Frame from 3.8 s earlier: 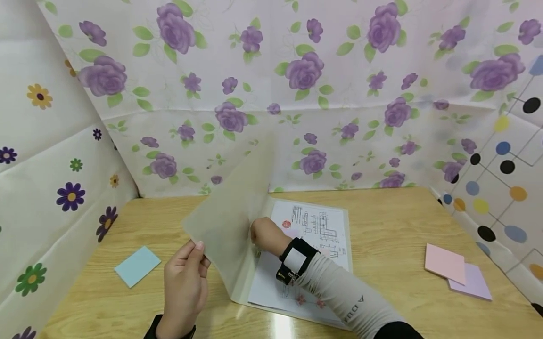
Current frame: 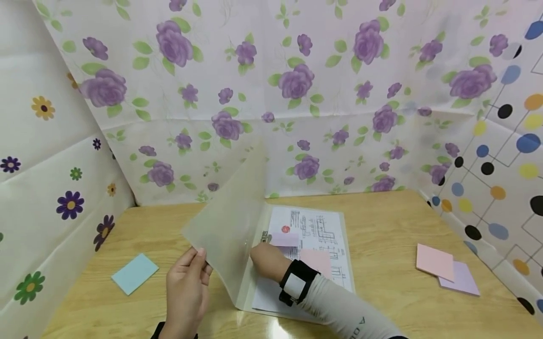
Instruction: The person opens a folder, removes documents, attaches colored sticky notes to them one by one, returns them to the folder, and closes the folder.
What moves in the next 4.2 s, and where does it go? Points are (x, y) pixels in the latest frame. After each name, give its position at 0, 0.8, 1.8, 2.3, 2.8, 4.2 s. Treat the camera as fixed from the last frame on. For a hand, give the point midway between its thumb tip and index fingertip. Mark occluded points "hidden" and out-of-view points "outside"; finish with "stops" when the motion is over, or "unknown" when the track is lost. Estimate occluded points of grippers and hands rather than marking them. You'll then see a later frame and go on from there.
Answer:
beige plastic folder: (255, 242) (263, 243) (295, 243) (302, 251) (308, 258) (307, 265)
left hand: (208, 242) (229, 250) (278, 267) (253, 254) (247, 265) (259, 288)
right hand: (256, 260) (260, 239) (284, 247) unknown

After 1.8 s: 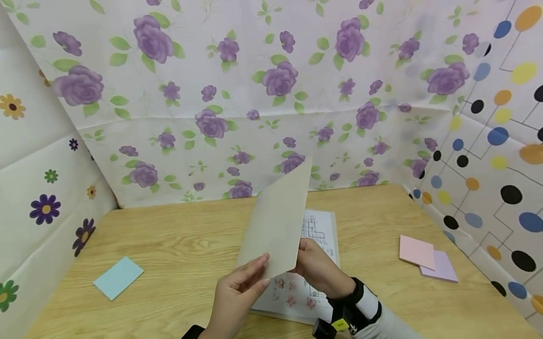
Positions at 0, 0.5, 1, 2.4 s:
beige plastic folder: (282, 240) (289, 248) (295, 254) (295, 261)
left hand: (265, 265) (240, 252) (235, 265) (247, 287)

